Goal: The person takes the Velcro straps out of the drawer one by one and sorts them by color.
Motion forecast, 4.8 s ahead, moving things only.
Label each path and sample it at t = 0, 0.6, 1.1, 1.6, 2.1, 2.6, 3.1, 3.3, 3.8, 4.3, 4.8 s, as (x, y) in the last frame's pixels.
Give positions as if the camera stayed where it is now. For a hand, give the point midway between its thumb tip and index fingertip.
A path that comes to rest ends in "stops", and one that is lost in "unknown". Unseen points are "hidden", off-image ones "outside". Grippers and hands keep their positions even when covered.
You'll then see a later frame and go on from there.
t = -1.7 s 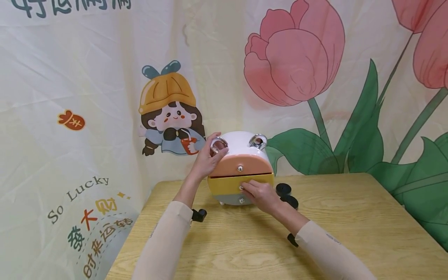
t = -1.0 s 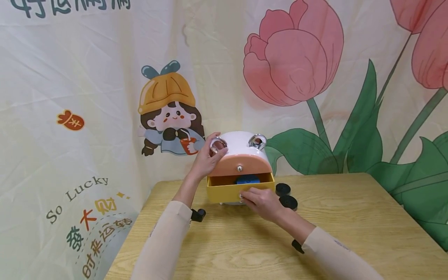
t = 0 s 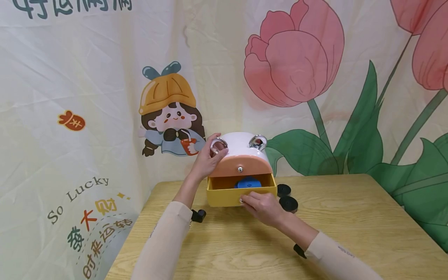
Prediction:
right hand: (228, 201) (230, 207) (231, 209) (231, 211) (231, 212) (231, 211) (230, 187) (229, 183) (231, 185) (234, 195) (233, 194)

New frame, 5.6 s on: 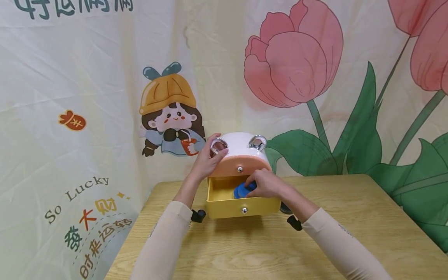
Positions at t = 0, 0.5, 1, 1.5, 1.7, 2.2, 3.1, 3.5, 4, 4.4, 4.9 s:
blue Velcro strap roll: (248, 188) (248, 187) (247, 186) (253, 176) (257, 172) (262, 165) (277, 158) (280, 158) (287, 162) (289, 164) (295, 172)
right hand: (232, 192) (232, 191) (231, 189) (237, 177) (241, 173) (246, 166) (261, 157) (264, 157) (270, 161) (274, 164) (279, 171)

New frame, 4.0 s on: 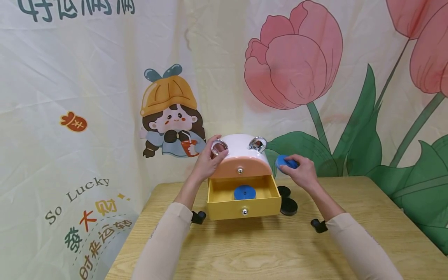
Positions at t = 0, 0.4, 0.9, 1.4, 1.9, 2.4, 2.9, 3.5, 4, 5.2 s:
blue Velcro strap roll: (287, 163) (289, 166) (295, 174) (298, 183) (298, 188) stops
right hand: (270, 162) (274, 165) (279, 172) (282, 180) (283, 185) (283, 187) (282, 181) (273, 166) (263, 160) (240, 173)

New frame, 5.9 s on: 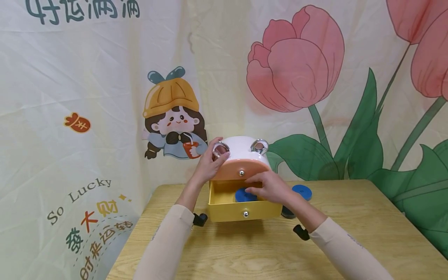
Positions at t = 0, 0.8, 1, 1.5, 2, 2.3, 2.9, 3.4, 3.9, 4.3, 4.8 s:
blue Velcro strap roll: (246, 195) (244, 195) (244, 195) (244, 195) (245, 195) (244, 195) (244, 195) (242, 193) (242, 187) (246, 182) (254, 177)
right hand: (233, 187) (229, 195) (229, 196) (231, 195) (231, 196) (231, 196) (229, 196) (227, 194) (227, 189) (231, 182) (238, 177)

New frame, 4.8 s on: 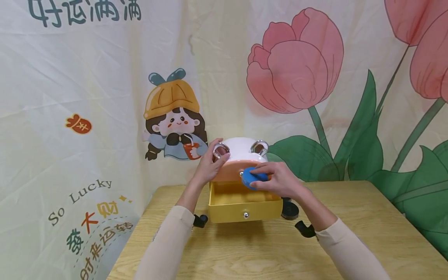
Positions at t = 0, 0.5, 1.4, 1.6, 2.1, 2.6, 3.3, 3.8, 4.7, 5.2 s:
blue Velcro strap roll: (254, 178) (264, 176) (285, 179) (288, 181) (296, 185) (302, 191) (306, 202) (308, 207) stops
right hand: (238, 178) (250, 174) (271, 178) (274, 179) (281, 182) (285, 188) (290, 200) (293, 205) stops

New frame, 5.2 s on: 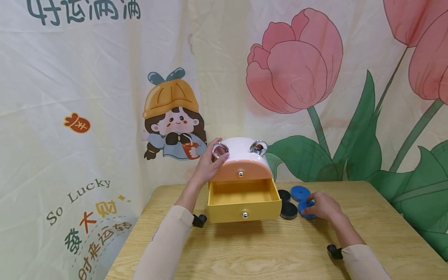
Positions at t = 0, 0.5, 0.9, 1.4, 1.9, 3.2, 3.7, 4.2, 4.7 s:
right hand: (292, 205) (284, 192) (275, 184) (270, 177) (262, 175) (242, 194) (235, 205) (231, 212) (231, 216)

